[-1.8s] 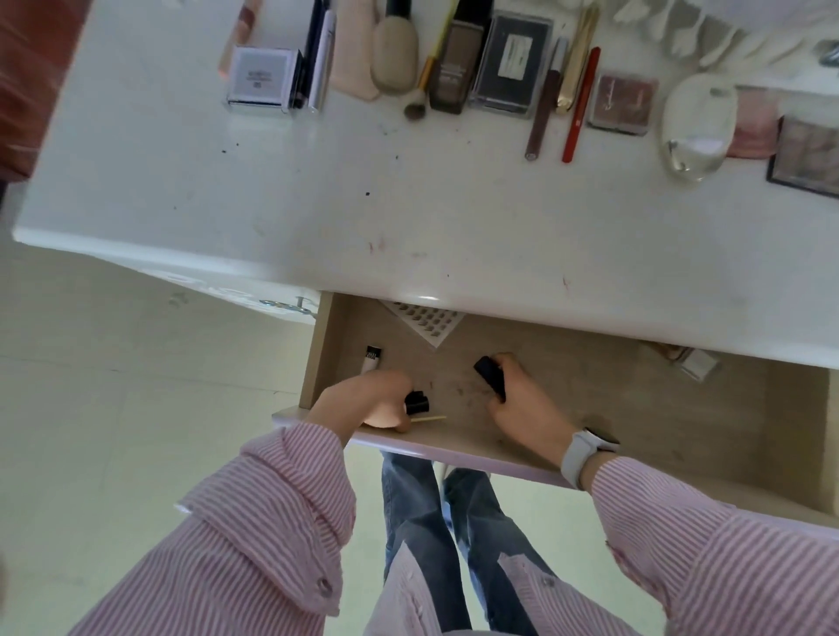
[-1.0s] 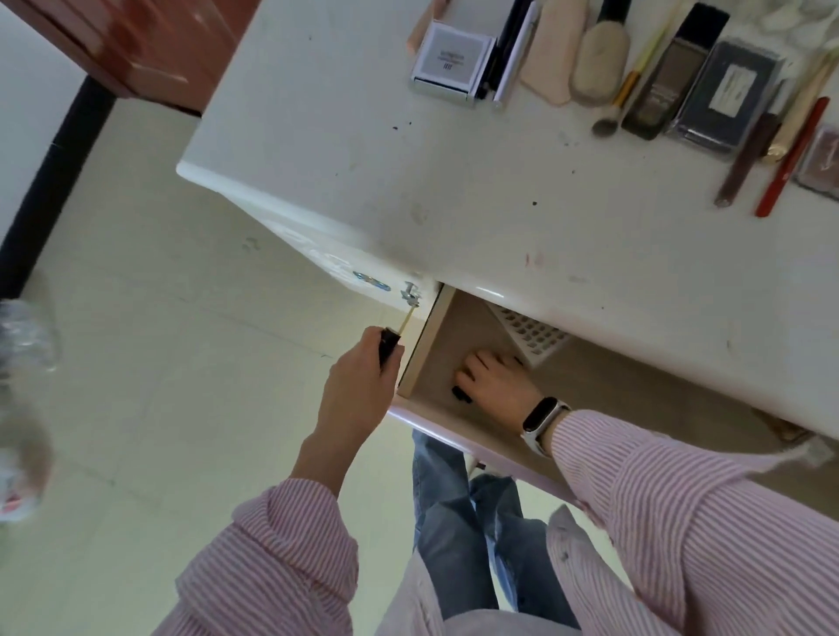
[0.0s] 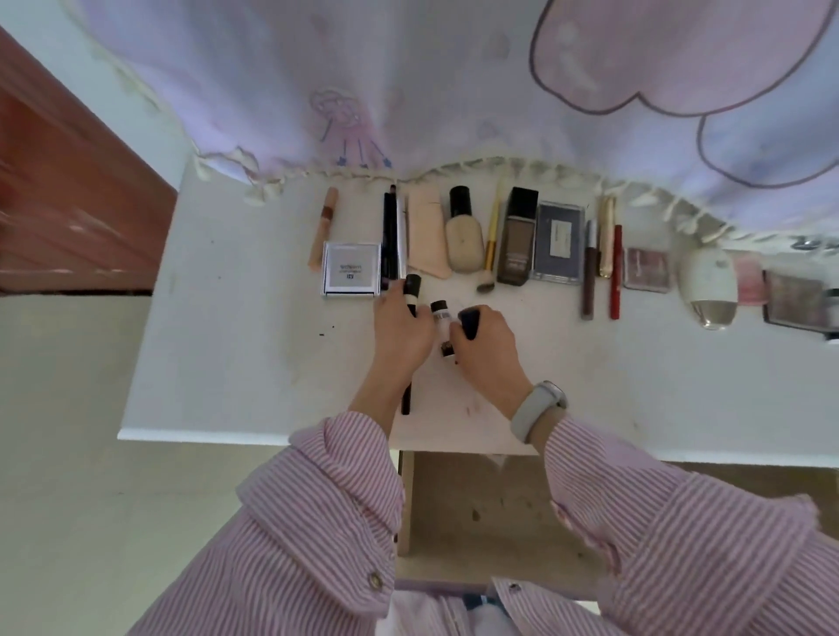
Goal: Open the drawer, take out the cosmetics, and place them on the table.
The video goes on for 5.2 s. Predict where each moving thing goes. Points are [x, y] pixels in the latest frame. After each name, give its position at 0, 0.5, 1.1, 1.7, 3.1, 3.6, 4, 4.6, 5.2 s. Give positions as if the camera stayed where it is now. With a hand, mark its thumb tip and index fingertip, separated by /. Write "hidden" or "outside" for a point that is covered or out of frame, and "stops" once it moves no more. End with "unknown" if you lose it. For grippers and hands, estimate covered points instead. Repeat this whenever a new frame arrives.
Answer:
wooden drawer with lilac front: [551, 525] [551, 525] [551, 525] [551, 525] [663, 536] [638, 515] stops
navy lipstick tube: [469, 324] [467, 327] [452, 323] [454, 320] hidden hidden hidden hidden [441, 325]
clear eyeshadow palette: hidden hidden hidden hidden [671, 461] [671, 461] [631, 424] [635, 463] [626, 489]
brown eyeshadow palette: hidden hidden hidden hidden [693, 428] [672, 466] [674, 465] [670, 464] [661, 462]
small white square case: hidden hidden hidden hidden hidden [696, 496] [701, 494] [701, 483] [668, 475]
left hand: [420, 303]/[403, 276] [410, 321]/[403, 287] [435, 416]/[414, 319] [428, 378]/[409, 314] [667, 550]/[639, 527] [662, 530]/[638, 501] [615, 468]/[617, 415] [632, 474]/[595, 434] [609, 488]/[586, 460]
right hand: [454, 319]/[461, 313] [461, 320]/[477, 281] [450, 360]/[439, 315] [451, 365]/[445, 319] [690, 480]/[683, 428] [688, 507]/[673, 470] [696, 496]/[671, 458] [700, 490]/[691, 444] [664, 488]/[663, 447]

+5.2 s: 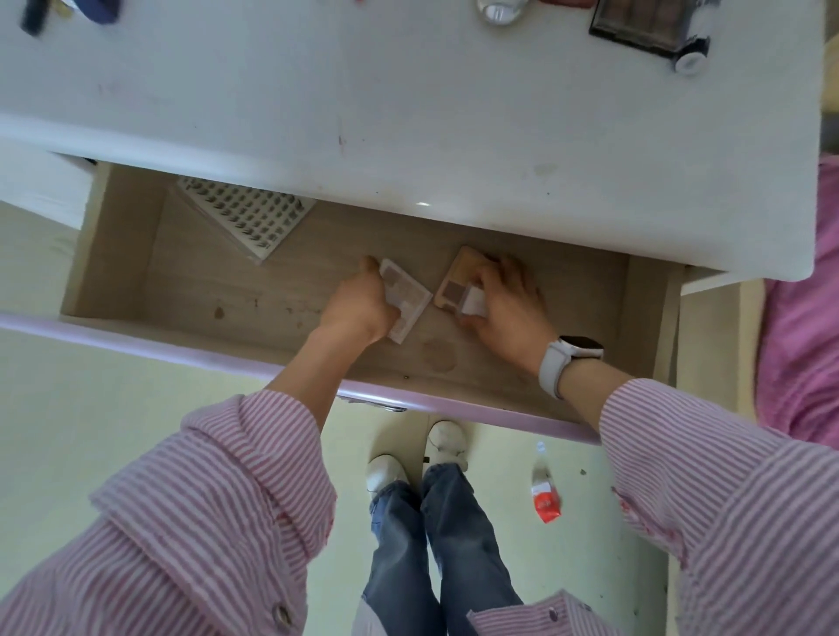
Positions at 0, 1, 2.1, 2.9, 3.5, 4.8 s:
clear eyeshadow palette: [401, 299] [170, 115] [179, 7] stops
brown eyeshadow palette: [465, 282] [304, 118] [281, 33] stops
small white square case: [473, 302] [355, 76] [375, 46] [362, 39] stops
false eyelash tray: [249, 214] [249, 214] [249, 214] [249, 214] [260, 265] [483, 133]
left hand: [393, 306]/[376, 273] [112, 107]/[107, 50] [246, 65]/[244, 23] [162, 327]/[152, 307] [155, 329]/[153, 301] [362, 213]/[362, 117]
right hand: [460, 313]/[476, 269] [322, 90]/[310, 45] [371, 24]/outside [295, 300]/[292, 261] [288, 292]/[304, 273] [551, 79]/[549, 57]

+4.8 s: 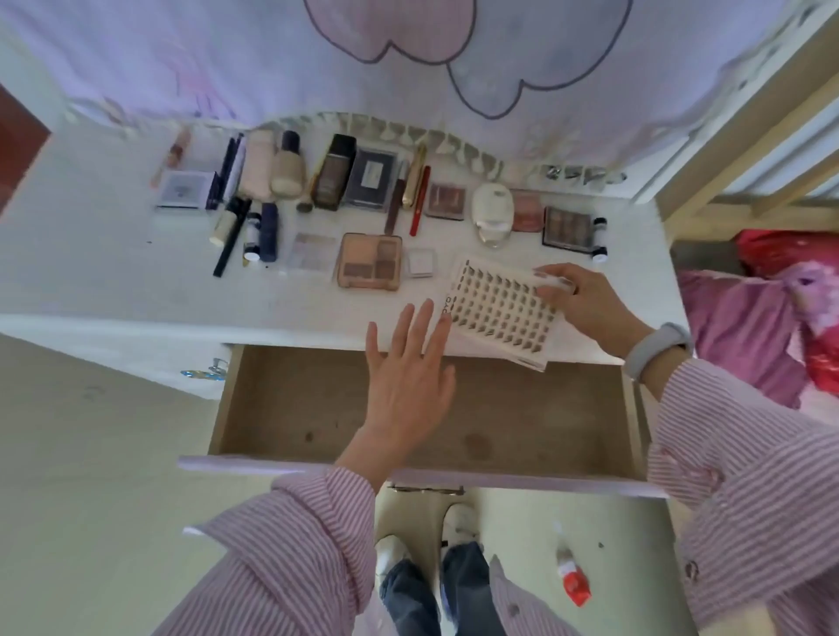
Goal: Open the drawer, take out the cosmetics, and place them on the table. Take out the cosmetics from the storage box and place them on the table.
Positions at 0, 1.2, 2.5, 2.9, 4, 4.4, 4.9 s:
wooden drawer with lilac front: [439, 417] [439, 417] [442, 407] [446, 408] [446, 392] [451, 395] [443, 372]
false eyelash tray: [502, 309] [510, 289] stops
left hand: [446, 363]/[441, 313] [425, 447]/[411, 427] [402, 449]/[382, 448] [376, 457]/[364, 448] [365, 421]/[353, 407] [375, 419]/[365, 321] [357, 391]/[358, 330]
right hand: [536, 287]/[531, 272] [516, 472]/[522, 455] [548, 462]/[562, 455] [545, 464]/[554, 449] [543, 427]/[554, 413] [533, 417]/[576, 333] [541, 392]/[572, 353]

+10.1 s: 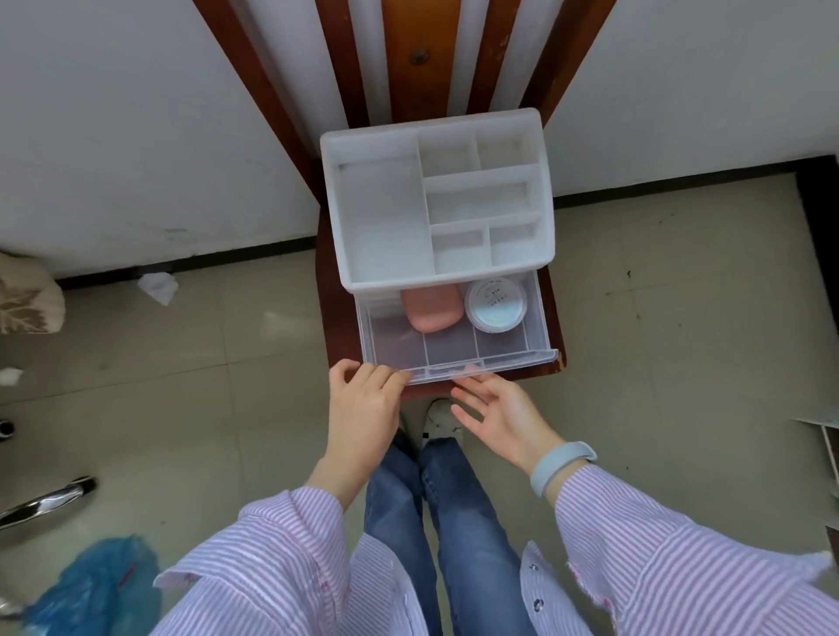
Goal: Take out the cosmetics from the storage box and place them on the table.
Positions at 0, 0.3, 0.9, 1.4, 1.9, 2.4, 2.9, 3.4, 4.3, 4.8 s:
round powder jar: [497, 304] [497, 304] [482, 333] [460, 344] [403, 359] [422, 361] [400, 381] [396, 432] stops
pink compact case: [433, 307] [433, 307] [433, 307] [433, 307] [395, 317] [414, 331] [371, 359] [367, 411] [367, 416] [373, 415]
black makeup pencil: hidden hidden hidden hidden hidden hidden hidden [400, 291] [425, 354] [424, 359]
small pink bottle: hidden hidden hidden [471, 285] [471, 285] [471, 285] [471, 285] [466, 313] [458, 361] [465, 369]
left hand: [387, 390]/[404, 375] [384, 404]/[407, 389] [388, 398]/[407, 387] [386, 394]/[402, 389] [401, 400]/[357, 350] [400, 399]/[360, 341] [389, 364]/[384, 348] [390, 413]/[361, 380] [386, 415]/[370, 384] [387, 414]/[375, 387]
right hand: [474, 387]/[462, 367] [522, 391]/[505, 394] [474, 354]/[479, 301] [454, 341]/[464, 314] [398, 354]/[410, 333] [421, 346]/[437, 309] [418, 363]/[414, 348] [464, 334]/[460, 300] [468, 357]/[453, 329] [461, 369]/[456, 348]

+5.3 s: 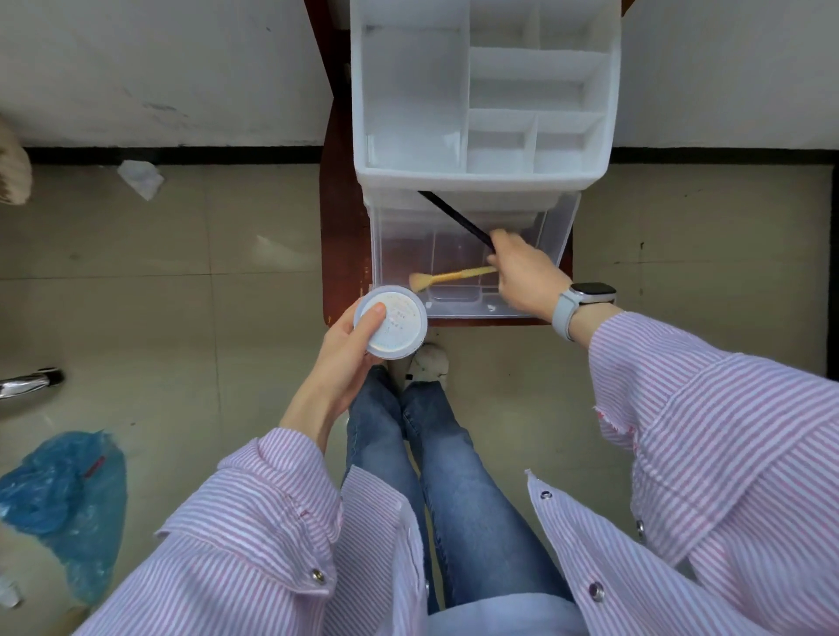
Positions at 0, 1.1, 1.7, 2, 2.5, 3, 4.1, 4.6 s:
clear plastic organizer drawer: [469, 260] [465, 247] [464, 245] [464, 245] [464, 245] [464, 245] [475, 250] [481, 245]
round powder jar: [391, 321] [386, 319] [384, 325] [381, 327] [380, 371] [384, 357] [360, 284] [367, 278]
pink compact case: [371, 300] [379, 290] [370, 300] [364, 303] [393, 345] [401, 337] [369, 310] hidden
black makeup pencil: [459, 220] [446, 274] [418, 250] [416, 265] [473, 316] [541, 328] [574, 262] [577, 257]
yellow makeup brush: [452, 275] [452, 275] [414, 290] [415, 292] [463, 356] [515, 363] [535, 293] [539, 285]
small pink bottle: hidden hidden hidden hidden [476, 396] [502, 390] [518, 320] [519, 319]
left hand: [383, 311]/[395, 304] [393, 309]/[380, 268] [385, 313]/[367, 279] [380, 315]/[363, 283] [375, 359]/[387, 335] [395, 344]/[390, 325] [353, 270]/[328, 263] [402, 288]/[391, 291]
right hand: [495, 263]/[487, 248] [479, 302]/[459, 269] [466, 267]/[457, 246] [469, 267]/[457, 257] [469, 359]/[466, 358] [500, 341]/[500, 346] [530, 273]/[533, 274] [527, 269]/[534, 271]

